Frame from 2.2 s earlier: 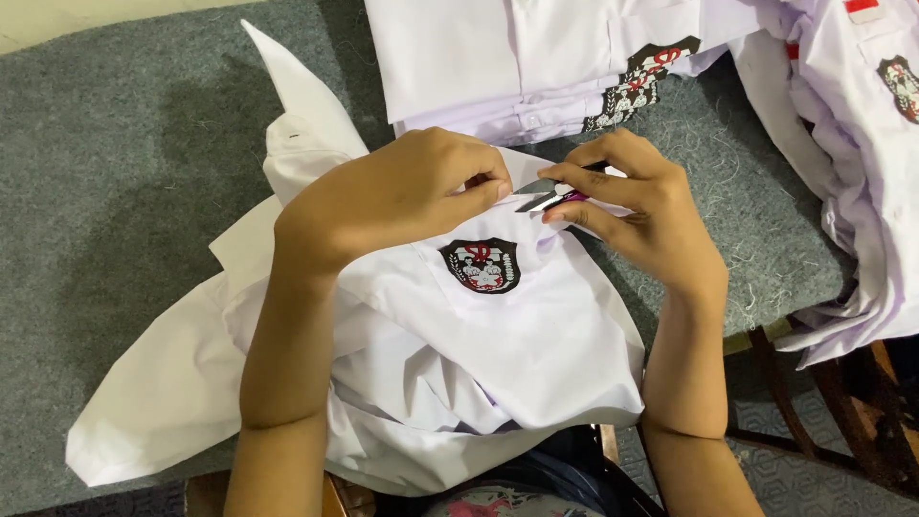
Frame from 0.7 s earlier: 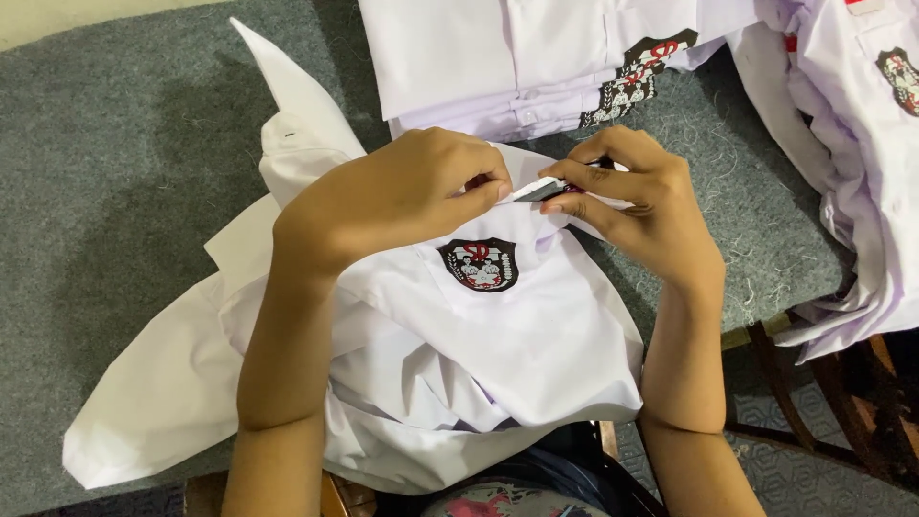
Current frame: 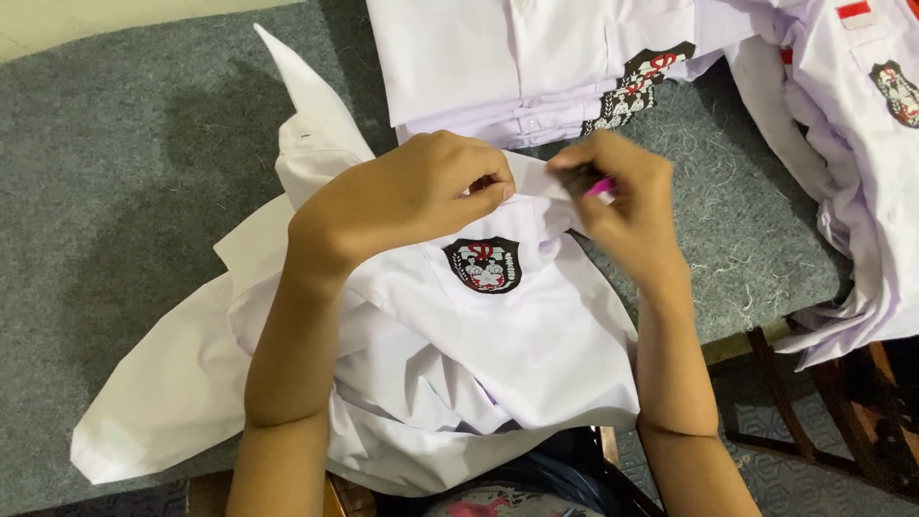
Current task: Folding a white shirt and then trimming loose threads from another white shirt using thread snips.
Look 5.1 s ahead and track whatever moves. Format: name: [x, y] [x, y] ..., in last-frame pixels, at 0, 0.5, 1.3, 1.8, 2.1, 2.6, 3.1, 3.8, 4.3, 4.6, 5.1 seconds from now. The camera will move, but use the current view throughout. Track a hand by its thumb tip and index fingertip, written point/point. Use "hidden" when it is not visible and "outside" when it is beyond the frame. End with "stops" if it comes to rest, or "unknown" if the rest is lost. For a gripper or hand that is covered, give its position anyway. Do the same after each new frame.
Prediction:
white shirt with crest patch: [427, 330] [430, 332] [423, 333] [422, 326] [422, 324] [408, 339] [417, 339] [419, 337] [419, 332] [418, 332] [414, 338]
black and pink thread snips: [586, 181] [577, 207] [582, 204] [656, 158] [717, 126] [672, 249] [635, 290] [645, 293] [637, 282] [649, 273] [803, 193]
left hand: [509, 185]/[483, 215] [510, 183]/[483, 214] [522, 186]/[508, 199] [442, 156]/[478, 139] [394, 232]/[410, 233] [457, 237]/[439, 253] [519, 238]/[443, 256] [532, 239]/[509, 248] [511, 217]/[498, 238] [519, 207]/[480, 228] [541, 193]/[482, 217]
right hand: [594, 190]/[554, 174] [526, 189]/[531, 202] [545, 191]/[533, 187] [606, 126]/[608, 152] [677, 85]/[656, 131] [609, 210]/[605, 219] [546, 251]/[541, 247] [550, 270]/[559, 293] [542, 261]/[549, 258] [554, 230]/[558, 247] [739, 114]/[736, 128]

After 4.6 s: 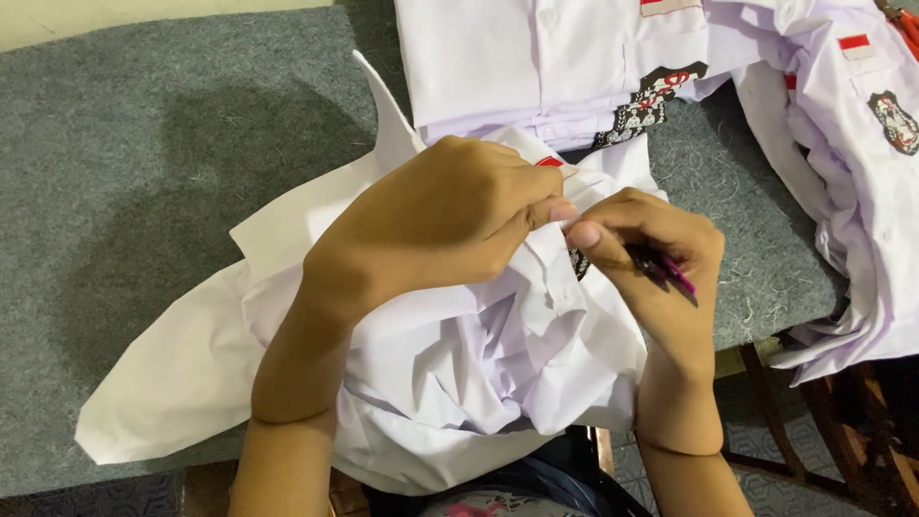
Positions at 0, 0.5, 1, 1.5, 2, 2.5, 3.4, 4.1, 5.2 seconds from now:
black and pink thread snips: [663, 270] [807, 205] [652, 286] [598, 234] [626, 210] [657, 183] [822, 159] [713, 223] [665, 212]
left hand: [543, 202]/[505, 220] [567, 189]/[510, 210] [580, 121]/[543, 135] [558, 87]/[526, 121] [524, 192]/[492, 135] [473, 116]/[464, 101] [529, 224]/[565, 153] [504, 307]/[534, 171] [566, 200]/[564, 196]
right hand: [575, 227]/[576, 244] [748, 129]/[745, 142] [560, 281]/[629, 247] [552, 295]/[528, 290] [564, 259]/[545, 250] [589, 237]/[574, 215] [706, 168]/[777, 181] [637, 257]/[704, 245] [639, 217]/[658, 198]

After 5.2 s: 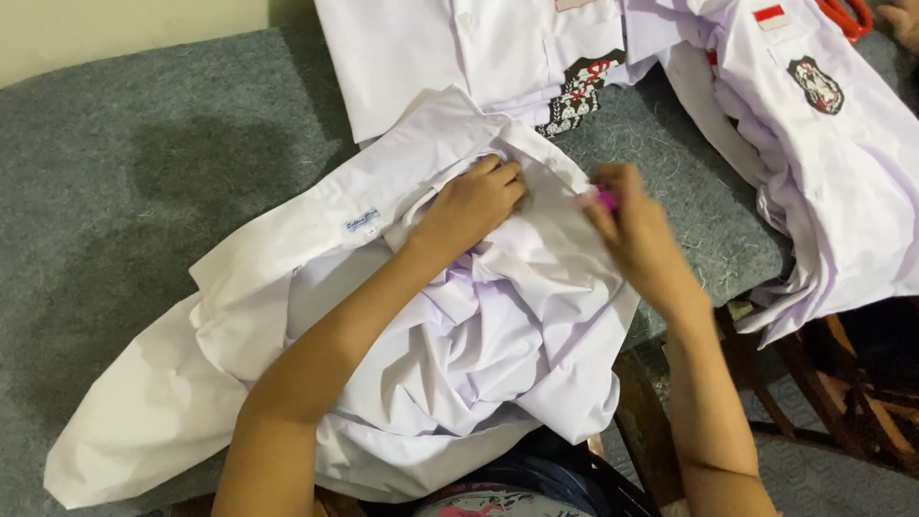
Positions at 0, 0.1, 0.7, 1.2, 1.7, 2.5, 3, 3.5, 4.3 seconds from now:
black and pink thread snips: [603, 197] [573, 211] [546, 260] [566, 231] [566, 222] [566, 222] [564, 221] [547, 205] [527, 193]
left hand: [515, 195]/[514, 192] [516, 193]/[514, 190] [525, 190]/[514, 187] [526, 208]/[507, 199] [529, 197]/[519, 197] [530, 198]/[513, 196] [529, 187]/[516, 187] [516, 163]/[512, 166] [512, 156]/[500, 161]
right hand: [579, 204]/[595, 184] [556, 221]/[571, 194] [545, 264]/[530, 238] [551, 249]/[558, 220] [550, 232]/[558, 217] [549, 225]/[556, 217] [545, 225]/[556, 215] [531, 213]/[543, 199] [512, 200]/[526, 190]

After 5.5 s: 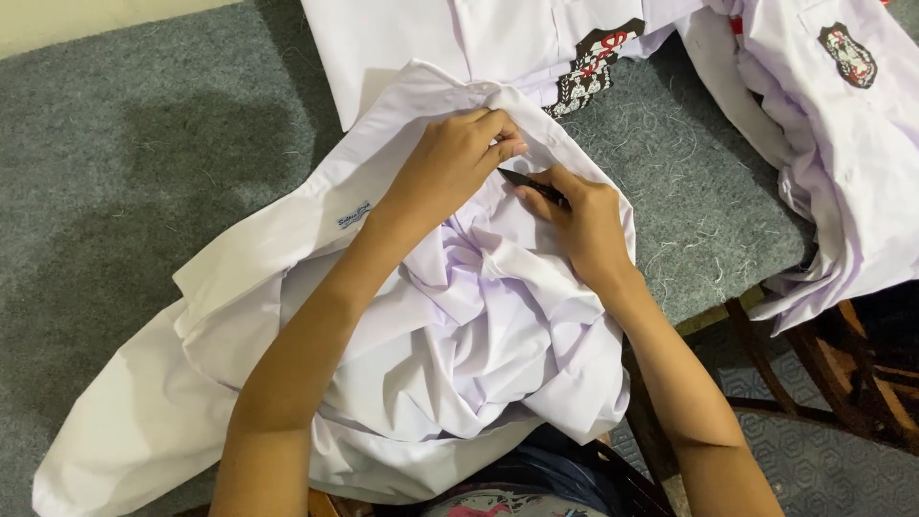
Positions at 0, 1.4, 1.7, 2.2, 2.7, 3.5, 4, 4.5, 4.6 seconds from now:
black and pink thread snips: [536, 187] [631, 195] [710, 148] [713, 130] [679, 142] [557, 174] [550, 172] [541, 183] [538, 183]
left hand: [520, 141]/[506, 149] [555, 136]/[589, 147] [533, 145]/[554, 147] [481, 203]/[499, 169] [479, 219]/[483, 200] [488, 188]/[490, 159] [490, 159]/[479, 171] [496, 150]/[483, 161] [495, 151]/[482, 160]
right hand: [520, 193]/[532, 185] [582, 154]/[595, 153] [660, 112]/[661, 117] [693, 113]/[697, 127] [642, 134]/[640, 123] [546, 185]/[543, 162] [533, 186]/[540, 161] [524, 194]/[534, 172] [523, 195]/[533, 174]

